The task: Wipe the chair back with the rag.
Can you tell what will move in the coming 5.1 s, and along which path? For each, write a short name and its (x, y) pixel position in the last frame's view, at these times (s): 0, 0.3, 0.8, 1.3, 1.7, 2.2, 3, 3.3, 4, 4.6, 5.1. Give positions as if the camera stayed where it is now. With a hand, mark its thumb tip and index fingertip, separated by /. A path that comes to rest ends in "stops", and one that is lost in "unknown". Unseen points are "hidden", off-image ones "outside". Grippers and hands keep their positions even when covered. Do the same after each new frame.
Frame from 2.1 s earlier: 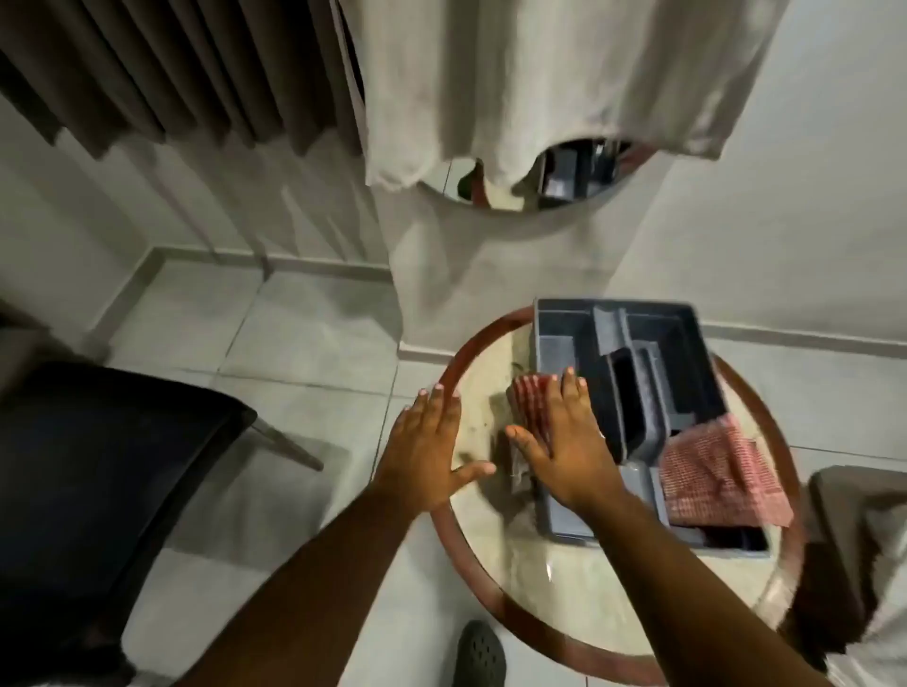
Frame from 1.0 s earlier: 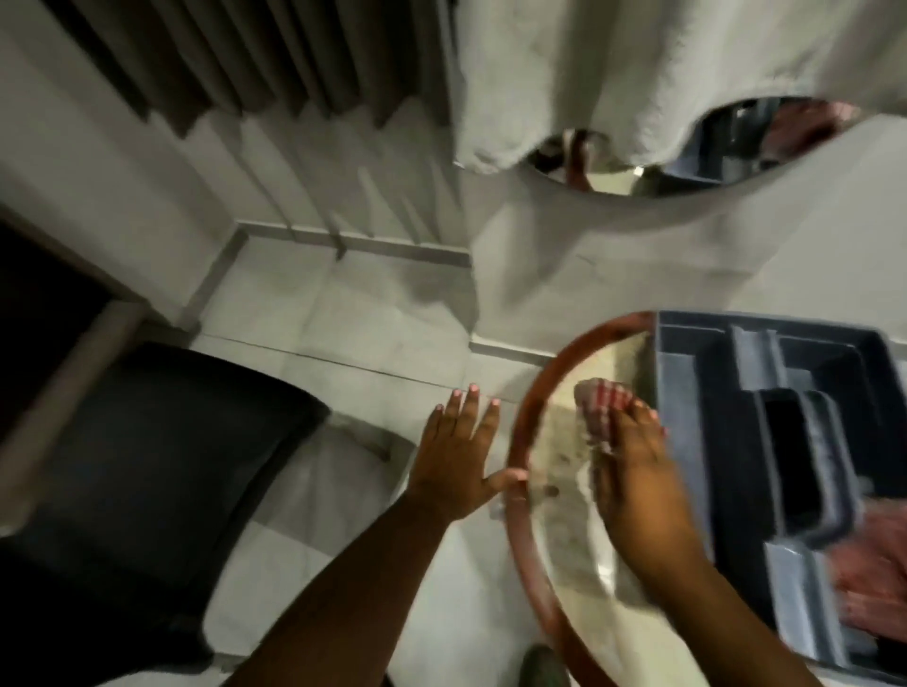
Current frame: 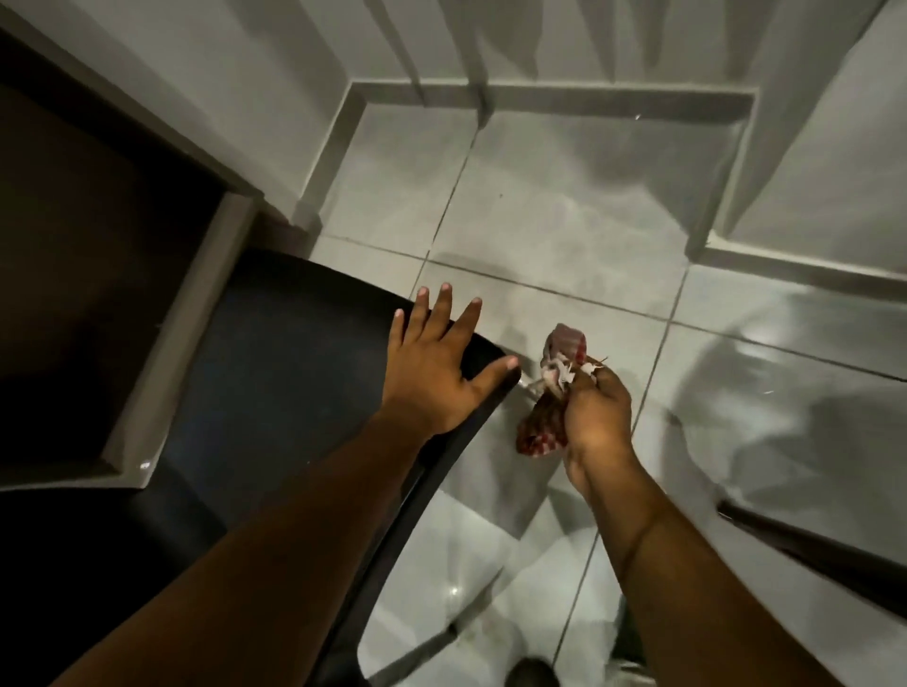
red and white checked rag: (554, 390) (515, 373) (519, 365) (520, 363) (522, 366) (525, 388) (535, 397) (523, 367) (537, 396) (528, 390) (520, 379)
left hand: (510, 360)/(477, 300) (503, 354)/(471, 293) stops
right hand: (567, 370)/(552, 364) (517, 341)/(500, 341) (512, 352)/(509, 345) (515, 349)/(514, 348) (525, 351)/(520, 342) (541, 371)/(533, 363) (552, 377)/(541, 371) (517, 353)/(516, 349) (553, 383)/(545, 371) (544, 368)/(533, 364) (535, 359)/(521, 356)

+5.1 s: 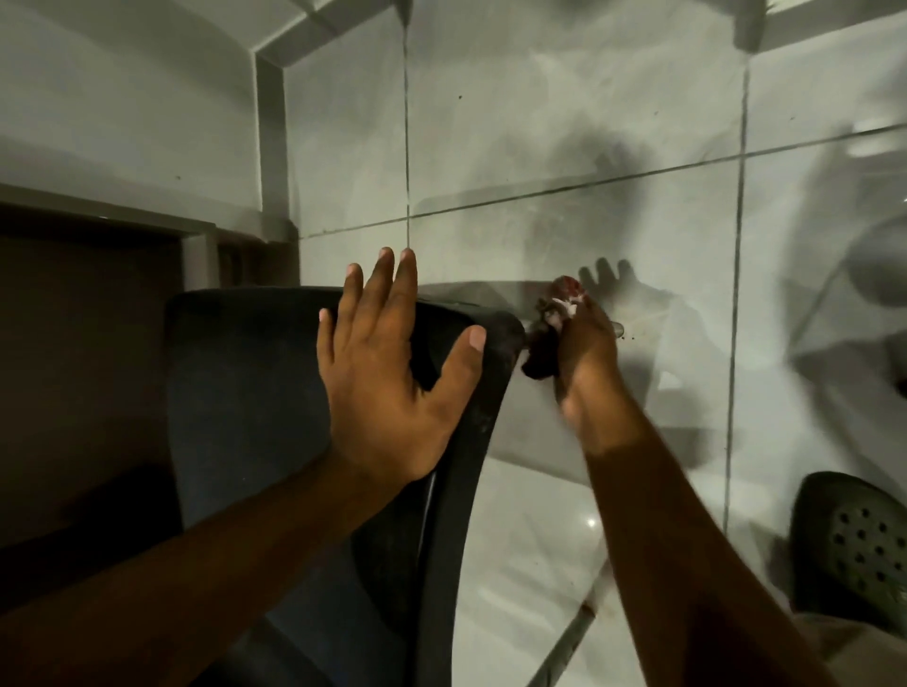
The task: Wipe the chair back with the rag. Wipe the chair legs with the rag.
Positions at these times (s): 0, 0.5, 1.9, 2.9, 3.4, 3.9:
red and white checked rag: (551, 326) (594, 330) outside (518, 677) (549, 655) (555, 638)
left hand: (467, 324)/(405, 244) (465, 332)/(412, 259) outside/(385, 605) outside/(371, 604) stops
right hand: (562, 291)/(542, 294) (605, 302)/(591, 301) outside (501, 679)/(514, 652) (551, 640)/(555, 651) (562, 630)/(560, 625)

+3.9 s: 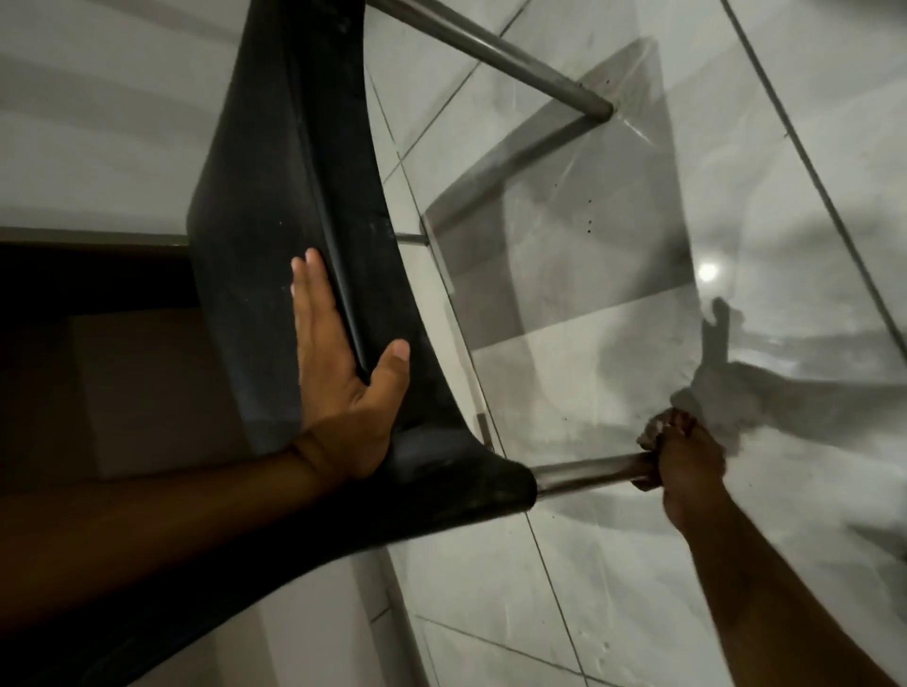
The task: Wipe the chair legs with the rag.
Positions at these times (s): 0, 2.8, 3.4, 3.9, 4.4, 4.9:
red and white checked rag: (658, 439) (590, 455) (645, 443) (654, 442) (555, 478) hidden
left hand: (402, 336)/(311, 256) (398, 343)/(311, 253) (398, 340)/(311, 254) (394, 342)/(311, 261) (411, 351)/(319, 251) (192, 245)/(274, 26)
right hand: (664, 428)/(656, 420) (595, 427)/(590, 445) (643, 421)/(629, 433) (653, 433)/(647, 418) (569, 447)/(535, 469) unknown

